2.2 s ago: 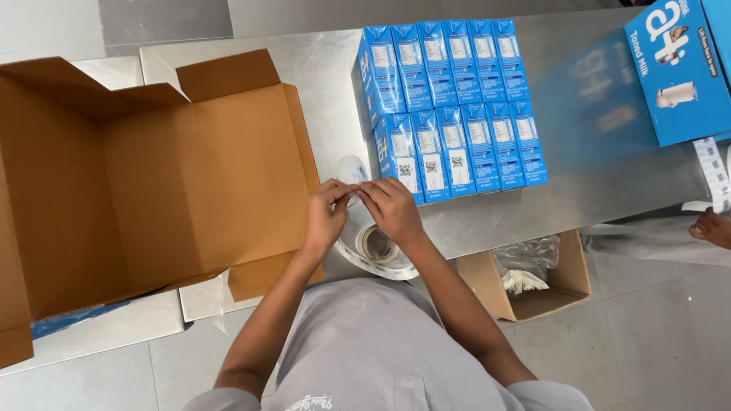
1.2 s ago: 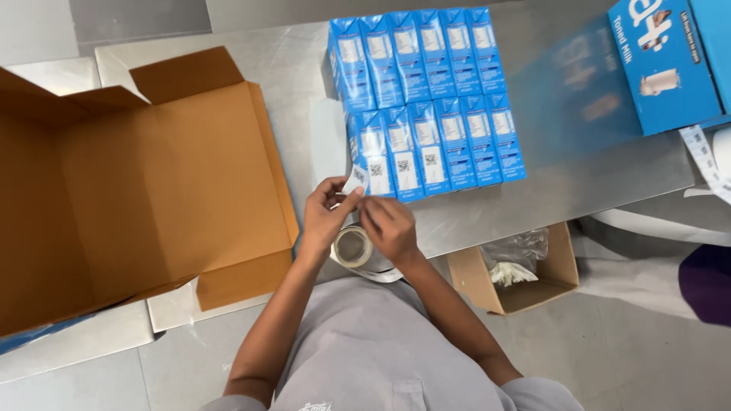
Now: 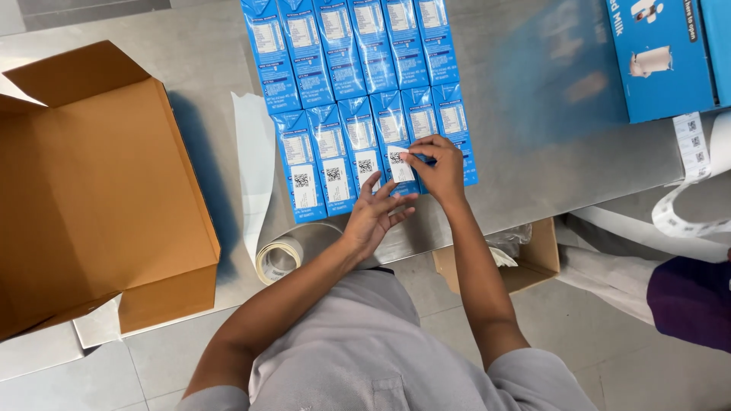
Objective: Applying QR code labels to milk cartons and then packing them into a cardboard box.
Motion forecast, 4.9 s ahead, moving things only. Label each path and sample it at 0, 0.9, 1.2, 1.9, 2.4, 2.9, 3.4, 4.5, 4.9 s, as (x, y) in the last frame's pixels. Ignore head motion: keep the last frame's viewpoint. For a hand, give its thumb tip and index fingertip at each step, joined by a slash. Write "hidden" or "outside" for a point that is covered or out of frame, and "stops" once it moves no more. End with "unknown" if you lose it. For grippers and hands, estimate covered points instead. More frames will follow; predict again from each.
white QR code label: hidden hidden hidden hidden (229, 217) (218, 223) (238, 225) (333, 233) (407, 206)
left hand: (396, 197)/(377, 171) (397, 201)/(383, 176) (358, 237)/(365, 221) (259, 218)/(237, 209) (236, 237)/(237, 224) (232, 239)/(231, 232) (234, 241)/(232, 232) (328, 239)/(332, 236) (393, 227)/(397, 218)
right hand: (402, 156)/(408, 150) (391, 163)/(429, 118) (393, 200)/(428, 154) (274, 263)/(280, 250) (240, 241)/(239, 228) (230, 242)/(224, 232) (253, 224)/(247, 218) (373, 216)/(362, 212) (423, 195)/(425, 188)

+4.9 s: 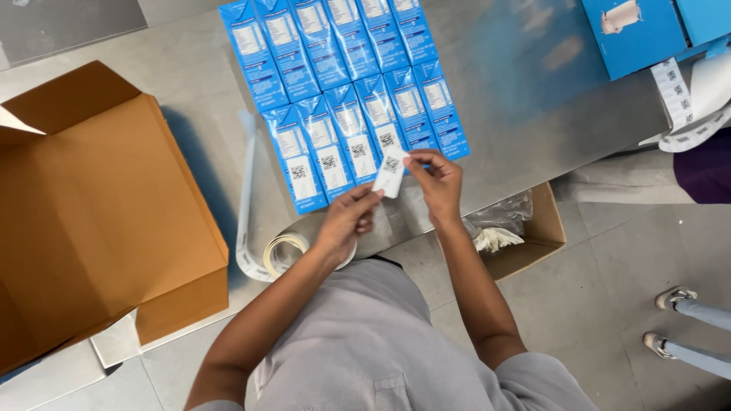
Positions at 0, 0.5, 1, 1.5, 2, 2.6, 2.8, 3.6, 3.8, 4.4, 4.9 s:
roll of QR labels with backing strip: (288, 255) (288, 255) (288, 255) (288, 255) (304, 238) (307, 237) (308, 236) (304, 241) (310, 237) (298, 242) (303, 239)
white QR code label: (391, 172) (425, 135) (430, 132) (436, 124) stops
white QR code label: hidden hidden hidden hidden hidden hidden hidden (240, 186) (236, 178) (222, 192) (238, 196)
left hand: (380, 196)/(384, 188) (406, 145)/(428, 147) (409, 143)/(432, 145) (413, 174)/(440, 189) (256, 252)/(235, 258) (261, 235)/(253, 212) (269, 233)/(262, 211) (230, 206)/(231, 195) (232, 205)/(231, 194) (232, 220)/(228, 203) (232, 222)/(229, 209)
right hand: (406, 163)/(407, 157) (430, 119)/(433, 113) (428, 112)/(445, 93) (425, 149)/(443, 109) (292, 231)/(293, 212) (271, 206)/(274, 181) (276, 188)/(280, 167) (246, 169)/(244, 162) (258, 156)/(255, 150) (237, 209)/(226, 199) (252, 203)/(247, 198)

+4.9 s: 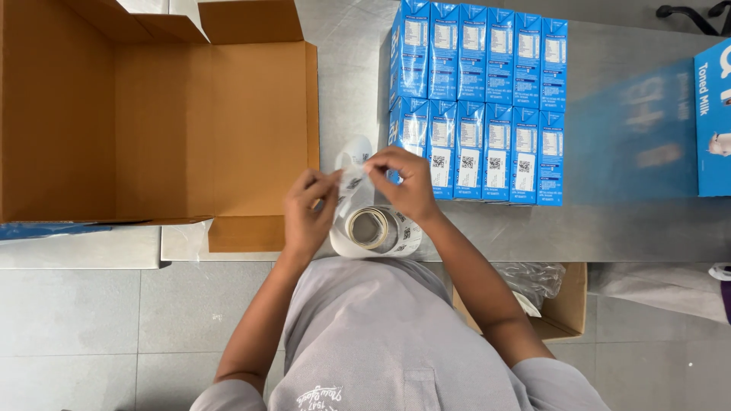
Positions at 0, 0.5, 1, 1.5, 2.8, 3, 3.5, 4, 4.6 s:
roll of QR labels with backing strip: (368, 227) (371, 231) (371, 231) (371, 231) (371, 231) (381, 224) (385, 225) (402, 218) (384, 222)
white QR code label: (358, 163) (416, 148) (450, 188) (548, 197) (566, 173) stops
white QR code label: hidden hidden hidden hidden hidden hidden hidden (380, 180) (325, 177)
left hand: (337, 185)/(342, 172) (378, 177)/(384, 182) (442, 194)/(441, 196) (541, 216)/(541, 213) (554, 243)/(560, 261) (466, 197)/(478, 208) (395, 184)/(380, 180) (363, 189)/(365, 185) (306, 179)/(304, 176)
right hand: (363, 175)/(361, 169) (425, 166)/(426, 162) (468, 196)/(460, 194) (563, 188)/(563, 184) (547, 197)/(576, 180) (501, 207)/(520, 202) (408, 209)/(407, 195) (379, 237)/(374, 215) (380, 258)/(373, 241)

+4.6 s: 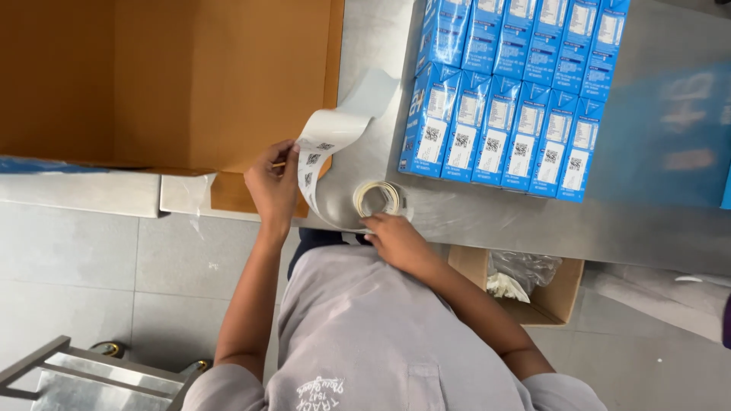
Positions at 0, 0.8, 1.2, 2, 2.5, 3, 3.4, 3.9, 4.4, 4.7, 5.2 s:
white QR code label: (316, 145) (379, 129) (380, 130) (373, 154) (350, 151) (443, 123) (403, 131) (405, 123) (434, 49) (431, 40) (428, 47)
left hand: (295, 145)/(293, 142) (366, 151)/(368, 140) (364, 151)/(370, 144) (362, 159)/(370, 149) (314, 174)/(315, 164) (279, 144)/(269, 110) (396, 138)/(398, 140) (398, 127)/(400, 133) (405, 49)/(420, 62) (404, 38)/(419, 51) (400, 47)/(413, 60)
right hand: (366, 238)/(361, 220) (374, 150)/(378, 135) (376, 153)/(380, 141) (373, 163)/(375, 149) (351, 160)/(347, 158) (453, 123)/(450, 118) (415, 163)/(417, 153) (428, 113)/(419, 111) (437, 35)/(443, 31) (435, 29)/(442, 26) (430, 26)/(457, 9)

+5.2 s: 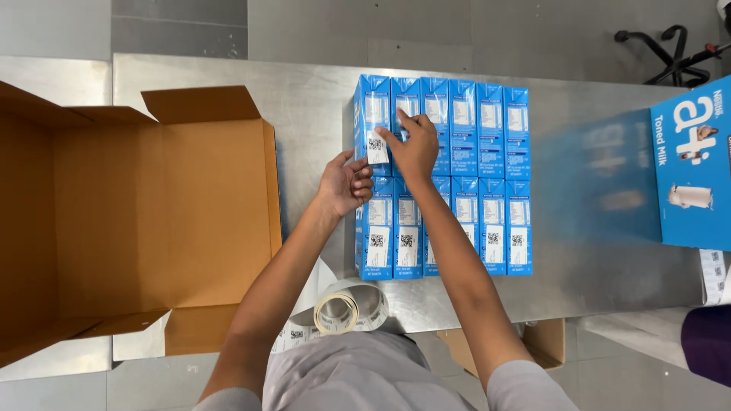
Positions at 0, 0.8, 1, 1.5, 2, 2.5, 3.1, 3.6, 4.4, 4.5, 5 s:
roll of QR labels with backing strip: (337, 312) (350, 312) (354, 308) (359, 310) (356, 327) (351, 330) (346, 312) (352, 325) (354, 316) (350, 326) (350, 326)
white QR code label: (377, 147) (394, 159) stops
white QR code label: hidden hidden hidden hidden hidden hidden (294, 236) (324, 267) (409, 229) (408, 245) (370, 245)
left hand: (351, 151)/(365, 162) (321, 313)/(345, 278) (321, 283)/(337, 268) (303, 287)/(317, 274) (277, 267)/(287, 264) (244, 234)/(256, 223) (283, 251)/(282, 242) (308, 279)/(309, 270) (271, 291)/(261, 276) (307, 279)/(304, 276) (363, 255)/(361, 252)
right hand: (376, 131)/(398, 112) (412, 214)/(426, 199) (410, 246)/(421, 231) (396, 273)/(404, 258) (333, 309)/(343, 276) (310, 335)/(313, 281) (307, 265)/(330, 247) (318, 282)/(316, 274) (422, 219)/(416, 218) (414, 237)/(410, 233) (387, 282)/(391, 269)

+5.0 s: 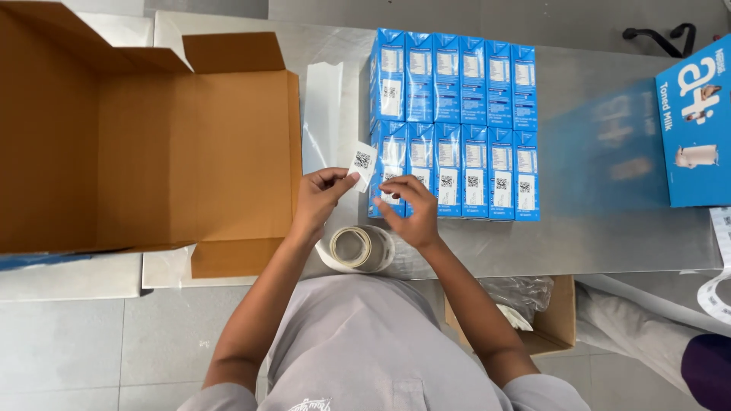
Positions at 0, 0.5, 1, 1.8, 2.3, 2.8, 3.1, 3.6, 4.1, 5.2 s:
roll of QR labels with backing strip: (352, 247) (352, 247) (352, 247) (352, 247) (343, 236) (347, 249) (345, 255) (343, 260) (346, 256) (352, 263)
white QR code label: (361, 166) (384, 149) (410, 101) (403, 105) (415, 103) stops
white QR code label: hidden hidden hidden hidden hidden (321, 210) (333, 201) (322, 211) (355, 193) (378, 196)
left hand: (355, 176)/(354, 177) (371, 166)/(375, 166) (388, 106)/(398, 116) (381, 113)/(399, 123) (294, 204)/(295, 215) (307, 222)/(302, 217) (321, 218)/(318, 210) (319, 228)/(322, 223) (302, 220)/(293, 208) (369, 209)/(370, 213)
right hand: (377, 199)/(380, 188) (400, 140)/(401, 137) (417, 94)/(419, 93) (393, 105)/(420, 85) (389, 116)/(410, 99) (338, 223)/(342, 211) (332, 224)/(332, 212) (331, 230)/(327, 223) (378, 189)/(374, 187) (403, 188)/(395, 188)

